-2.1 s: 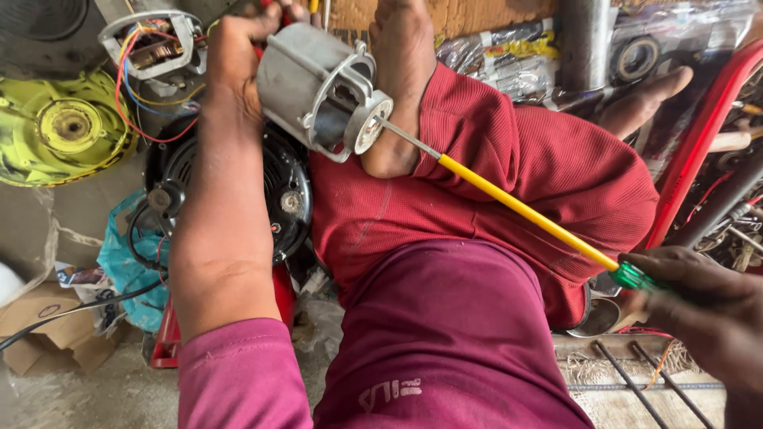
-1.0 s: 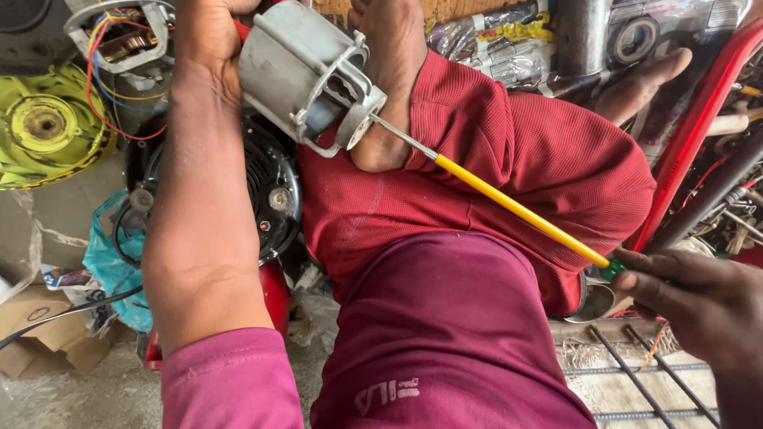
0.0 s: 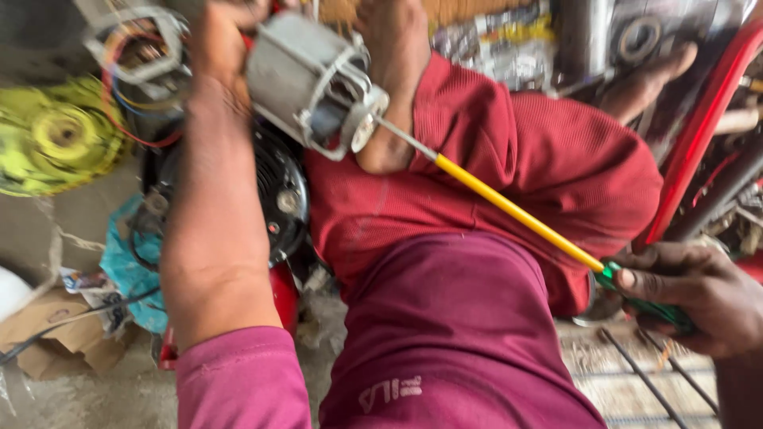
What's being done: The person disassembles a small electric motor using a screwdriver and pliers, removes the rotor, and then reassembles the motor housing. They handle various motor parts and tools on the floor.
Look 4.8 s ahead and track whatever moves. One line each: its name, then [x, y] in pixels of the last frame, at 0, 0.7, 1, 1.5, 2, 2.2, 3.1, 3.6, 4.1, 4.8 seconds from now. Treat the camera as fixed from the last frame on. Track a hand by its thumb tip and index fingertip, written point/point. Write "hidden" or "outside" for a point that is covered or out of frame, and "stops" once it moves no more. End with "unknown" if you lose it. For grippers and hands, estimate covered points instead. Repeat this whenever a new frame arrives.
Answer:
grey metal motor housing: [310, 83] [303, 80] stops
long yellow screwdriver with green handle: [528, 218] [527, 210] [523, 211] [518, 200] [516, 202] [517, 203] [515, 205] [525, 201] [521, 204] [526, 208]
red-handled pliers: [253, 36] [253, 20] [250, 20] [247, 18] [250, 11] [248, 8] [250, 7] [249, 10] [251, 13] [252, 16]
right hand: [630, 268]/[614, 267] [623, 267]/[627, 241] [613, 284]/[622, 266] [614, 272]/[626, 245] [606, 276]/[616, 252] [604, 277]/[614, 258] [603, 276]/[611, 260] [621, 282]/[622, 261] [613, 281]/[621, 258] [611, 275]/[620, 257]

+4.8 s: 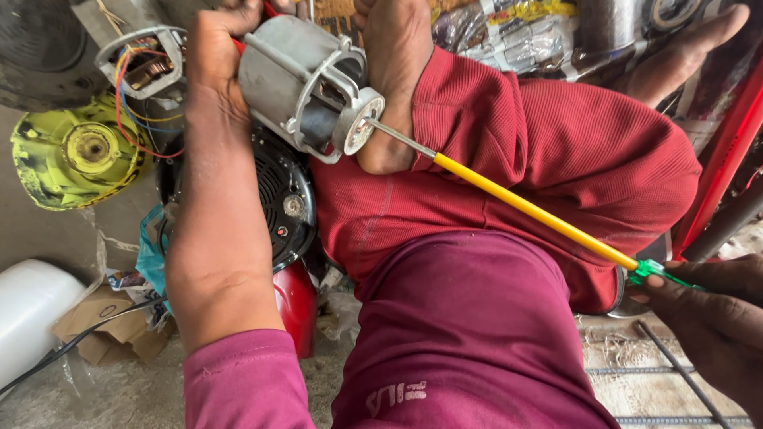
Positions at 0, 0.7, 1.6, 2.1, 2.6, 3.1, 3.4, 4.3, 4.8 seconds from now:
grey metal motor housing: [306, 88] [314, 82] [351, 77] [361, 78] [369, 82] [367, 75] [366, 77] stops
long yellow screwdriver with green handle: [546, 217] [567, 226] [557, 221] [559, 238] [557, 244] [570, 232] [554, 239] [546, 259] [533, 250]
red-handled pliers: [255, 26] [245, 38] [308, 12] [334, 6] [343, 11] [341, 2] [343, 3] [343, 6] outside
left hand: outside [260, 6]/outside outside outside outside stops
right hand: [640, 295]/[650, 276] [680, 300]/[668, 291] [644, 313]/[658, 283] [642, 346]/[654, 304] [633, 355]/[636, 334] [666, 346]/[674, 324] [631, 336]/[644, 303] [628, 357]/[630, 316] [627, 339]/[620, 303]

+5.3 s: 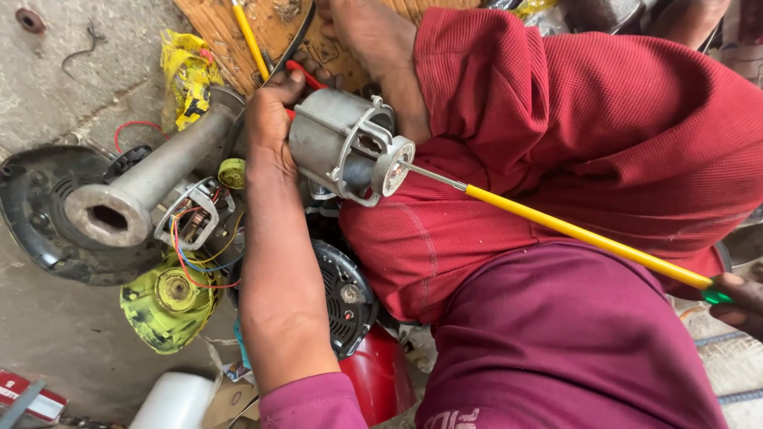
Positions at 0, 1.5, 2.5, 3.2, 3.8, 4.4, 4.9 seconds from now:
long yellow screwdriver with green handle: [596, 240] [586, 233] [592, 229] [574, 205] [585, 205] [569, 209] [569, 211]
right hand: [713, 276]/[697, 295] [686, 256]/[670, 260] [681, 277]/[675, 265] [697, 257]/[689, 230] [697, 217]/[683, 237] [684, 224]/[675, 241] [685, 227]/[677, 245]

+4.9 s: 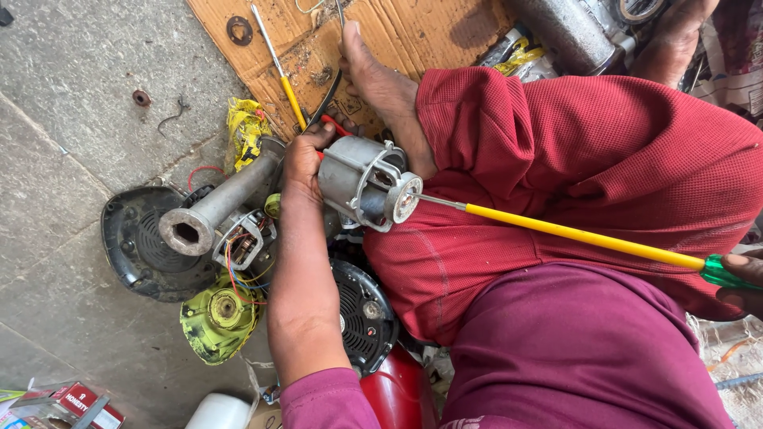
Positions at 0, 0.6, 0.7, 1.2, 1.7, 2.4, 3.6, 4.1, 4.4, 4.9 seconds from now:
grey metal motor housing: [367, 184] [367, 184] [367, 185] [366, 185] [367, 187] [364, 186] [344, 174] [386, 197] [479, 213] outside
long yellow screwdriver with green handle: [593, 238] [596, 242] [596, 243] [599, 243] [604, 236] [602, 272] [568, 275] [632, 308] stops
red-handled pliers: [331, 133] [332, 135] [332, 136] [333, 137] [334, 139] [330, 136] [300, 126] [343, 136] [242, 153] [407, 45]
left hand: [330, 125]/[337, 115] [329, 125]/[335, 113] [329, 125]/[335, 113] [330, 125]/[335, 116] [331, 128]/[339, 120] [327, 126]/[335, 119] [301, 121]/[311, 118] [327, 142]/[316, 123] [170, 208]/[156, 207] [413, 47]/[378, 58]
right hand: [717, 254]/[712, 272] [702, 244]/[695, 269] [701, 241]/[693, 268] [713, 255]/[710, 278] [720, 265]/[717, 280] [718, 317]/[714, 325] [664, 329]/[643, 300] [411, 258]/[375, 195] [504, 269]/[512, 221] outside

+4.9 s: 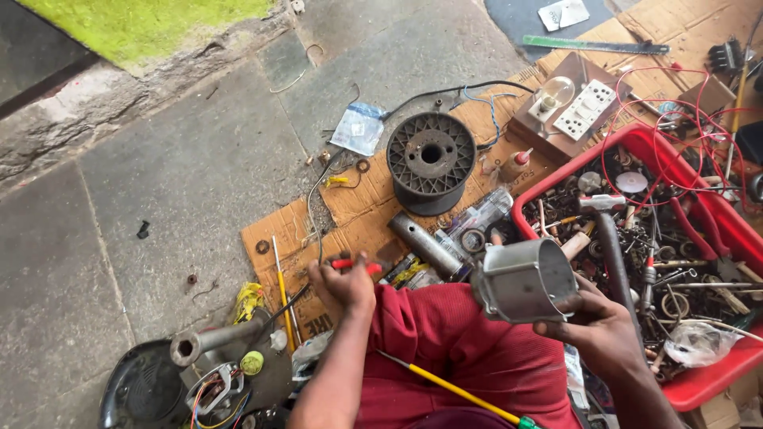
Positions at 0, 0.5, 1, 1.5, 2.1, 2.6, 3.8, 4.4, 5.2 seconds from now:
grey metal motor housing: [522, 281] [533, 279] [460, 309] [365, 375] [365, 326] [329, 340] [337, 330] [349, 343] [346, 343]
long yellow screwdriver with green handle: [467, 396] [467, 396] [467, 396] [467, 396] [548, 420] [643, 305] [466, 273] stops
red-handled pliers: [362, 266] [354, 251] [354, 251] [354, 251] [354, 251] [354, 251] [437, 242] [461, 356] [447, 361]
left hand: [358, 255]/[340, 259] [285, 265]/[299, 269] [269, 358]/[286, 344] [290, 343]/[328, 327] [311, 311]/[344, 300] [274, 336]/[291, 320] [312, 348]/[312, 316] [340, 363]/[323, 326] [342, 367]/[323, 330]
right hand: [541, 330]/[547, 314] [551, 332]/[562, 315] [486, 370]/[491, 339] [424, 422]/[409, 392] outside [626, 335]/[634, 330] [443, 274]/[441, 270] [457, 380]/[450, 363] [431, 376]/[412, 358]

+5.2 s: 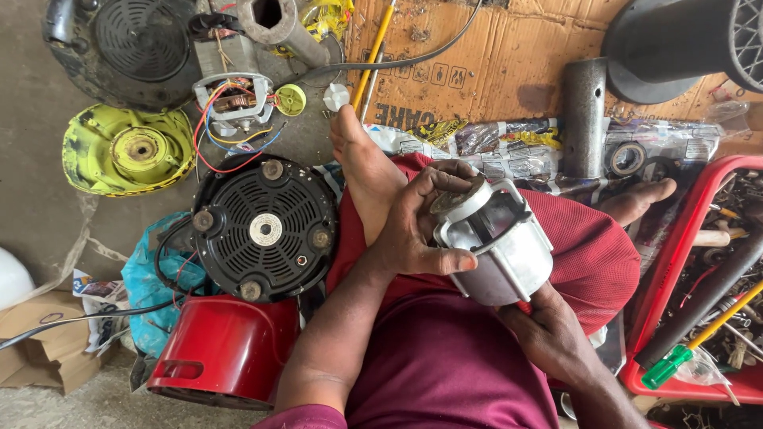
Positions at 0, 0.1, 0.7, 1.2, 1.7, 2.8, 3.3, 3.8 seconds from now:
grey metal motor housing: [492, 242] [492, 242] [489, 246] [494, 242] [493, 244] [486, 245] [508, 218] [512, 233]
red-handled pliers: [523, 307] [523, 307] [514, 326] hidden hidden [490, 326] [524, 288] [528, 301]
left hand: [469, 264]/[467, 194] [468, 265]/[467, 194] [461, 270]/[468, 194] [469, 265]/[468, 194] [469, 268]/[469, 195] [457, 265]/[468, 193] [453, 185]/[478, 159] [457, 190]/[478, 165]
right hand: [501, 308]/[492, 273] [500, 307]/[490, 271] [531, 317]/[489, 291] [520, 310]/[508, 263] [511, 311]/[498, 275] [510, 325]/[489, 301] [509, 302]/[501, 286] [513, 293]/[510, 264]

